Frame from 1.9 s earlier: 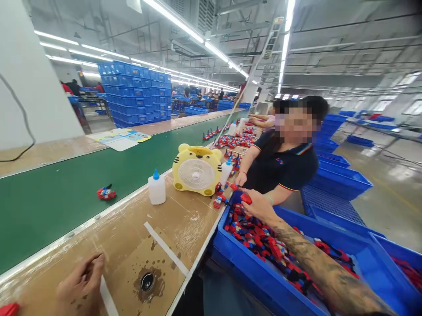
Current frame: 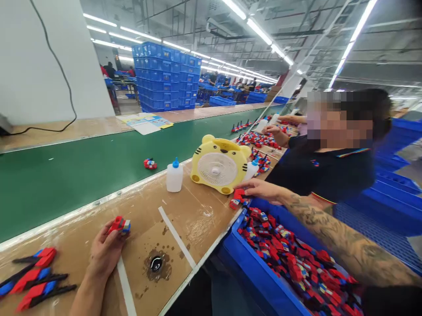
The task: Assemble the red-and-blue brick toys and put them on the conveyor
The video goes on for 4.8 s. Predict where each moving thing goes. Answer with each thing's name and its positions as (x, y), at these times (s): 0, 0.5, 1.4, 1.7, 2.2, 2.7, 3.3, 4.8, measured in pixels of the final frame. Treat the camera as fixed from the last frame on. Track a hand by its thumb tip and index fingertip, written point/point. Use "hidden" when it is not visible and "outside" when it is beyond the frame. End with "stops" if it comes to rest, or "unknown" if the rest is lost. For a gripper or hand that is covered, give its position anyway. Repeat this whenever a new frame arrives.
red-and-blue brick toy body: (120, 226) (117, 231) (114, 236) (117, 239) (115, 245) (115, 254) (108, 263) (108, 194)
red-and-blue brick piece with black barrel: (240, 195) (170, 228) (162, 266) (164, 265) (155, 244) (135, 237) (132, 250) (117, 190)
left hand: (117, 229)/(116, 220) (125, 235)/(122, 222) (126, 237)/(126, 223) (126, 240)/(131, 224) (121, 247)/(132, 230) (120, 248)/(135, 235) (116, 257)/(133, 239) (97, 232)/(112, 227)
right hand: (242, 193)/(231, 190) (172, 224)/(165, 226) (167, 273)/(153, 265) (169, 272)/(153, 266) (159, 254)/(147, 244) (141, 243)/(128, 237) (133, 250)/(131, 248) (119, 200)/(112, 189)

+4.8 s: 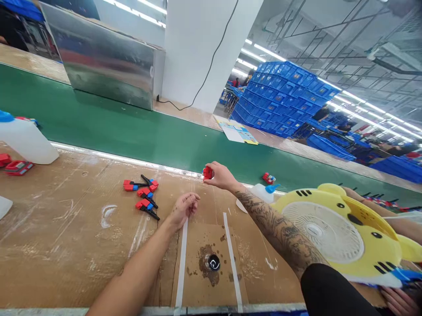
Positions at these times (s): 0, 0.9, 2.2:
red-and-blue brick toy body: (208, 173) (208, 168) (261, 177)
red-and-blue brick piece with black barrel: (210, 173) (212, 167) (230, 170)
left hand: (195, 196)/(199, 199) (199, 198)/(201, 201) (198, 209)/(199, 200)
right hand: (206, 181)/(205, 169) (208, 172)/(206, 162) (231, 217)/(226, 219)

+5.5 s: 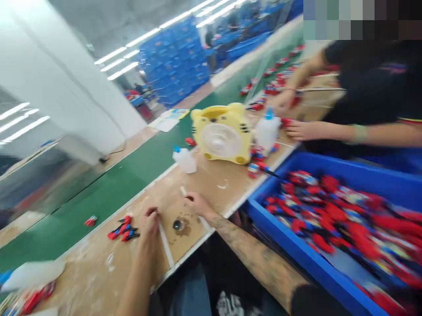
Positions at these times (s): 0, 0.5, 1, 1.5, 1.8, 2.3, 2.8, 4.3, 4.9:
red-and-blue brick toy body: (91, 221) (91, 221) (102, 216) (108, 223) (120, 214) (164, 188) (161, 187) (157, 185) (153, 189)
red-and-blue brick piece with black barrel: (114, 233) (114, 233) (114, 233) (114, 233) (114, 233) (103, 239) (145, 228) (147, 199) (148, 193)

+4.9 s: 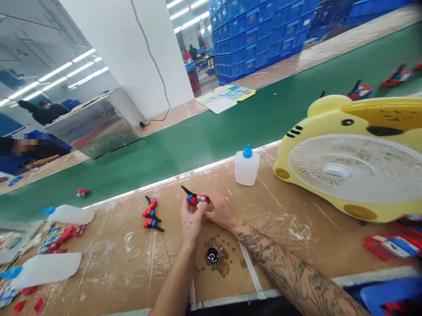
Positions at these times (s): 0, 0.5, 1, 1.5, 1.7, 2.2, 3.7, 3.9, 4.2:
red-and-blue brick toy body: (203, 199) (181, 170) (180, 165) stops
red-and-blue brick piece with black barrel: (193, 198) (179, 165) (180, 159) stops
red-and-blue brick toy body: (82, 191) (82, 191) (82, 191) (82, 191) (82, 191) (82, 191) (112, 197) (184, 196) (223, 195)
red-and-blue brick piece with black barrel: (152, 203) (152, 203) (152, 203) (152, 203) (152, 203) (149, 197) (121, 201) (137, 209) (177, 240)
left hand: (207, 202)/(200, 195) (194, 173)/(185, 167) (183, 163)/(180, 162) (165, 178)/(162, 174) (152, 199)/(151, 193) (154, 199)/(153, 194) (122, 204)/(125, 199) (136, 215)/(138, 204) (176, 251)/(181, 229)
right hand: (203, 207)/(202, 198) (202, 200)/(208, 186) (204, 200)/(205, 193) (205, 199)/(206, 197) (204, 199)/(206, 197) (205, 203)/(210, 203) (137, 187)/(141, 182) (199, 187)/(197, 185) (227, 187)/(220, 186)

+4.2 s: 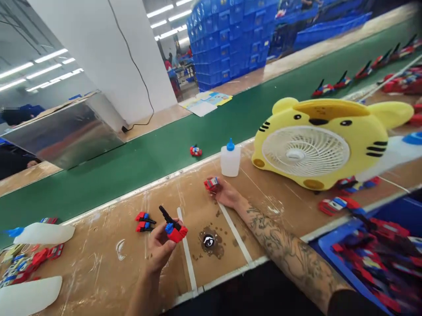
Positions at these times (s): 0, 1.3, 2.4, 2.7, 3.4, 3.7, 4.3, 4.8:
red-and-blue brick toy body: (212, 184) (215, 181) (180, 158) (179, 159) (222, 138) stops
red-and-blue brick piece with black barrel: (175, 231) (201, 186) (177, 151) (178, 153) (217, 136) stops
red-and-blue brick toy body: (50, 221) (50, 221) (50, 221) (50, 221) (50, 221) (50, 221) (48, 224) outside
red-and-blue brick piece with black barrel: (144, 217) (144, 217) (144, 217) (144, 217) (144, 217) (143, 213) (137, 213) (132, 212)
left hand: (175, 242)/(177, 221) (196, 196)/(189, 187) (181, 165)/(175, 158) (183, 164)/(176, 157) (145, 222)/(148, 212) (143, 218)/(145, 211) (146, 217)/(147, 214) (137, 214)/(136, 205)
right hand: (214, 178)/(208, 179) (207, 191)/(201, 182) (203, 190)/(204, 179) (203, 190)/(204, 184) (202, 191)/(206, 191) (192, 193)/(197, 194) (88, 210)/(90, 204) (111, 214)/(103, 207)

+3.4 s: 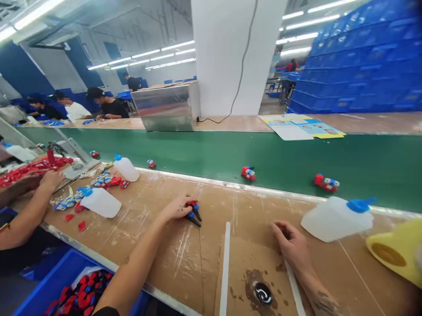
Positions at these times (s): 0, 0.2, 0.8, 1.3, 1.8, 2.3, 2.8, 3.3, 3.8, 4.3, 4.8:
red-and-blue brick toy body: (152, 164) (152, 164) (153, 165) (180, 179) (283, 227) (287, 228) (288, 229) (284, 224) (275, 227) (246, 179) (244, 180)
red-and-blue brick piece with black barrel: (193, 205) (193, 200) (189, 196) (185, 192) (212, 229) (270, 308) (257, 266) (254, 218) (256, 214) (248, 167) (244, 171)
left hand: (193, 209)/(199, 203) (192, 204)/(195, 199) (192, 204)/(193, 202) (188, 196)/(190, 189) unknown
right hand: (272, 225)/(272, 227) (258, 219)/(260, 222) (153, 167)/(155, 163) (183, 187)/(181, 178) (284, 224)/(274, 215) (285, 224)/(275, 215) (287, 229)/(276, 216) (282, 227)/(274, 214) (264, 234)/(269, 221) (267, 222)/(275, 211) (265, 223)/(269, 215)

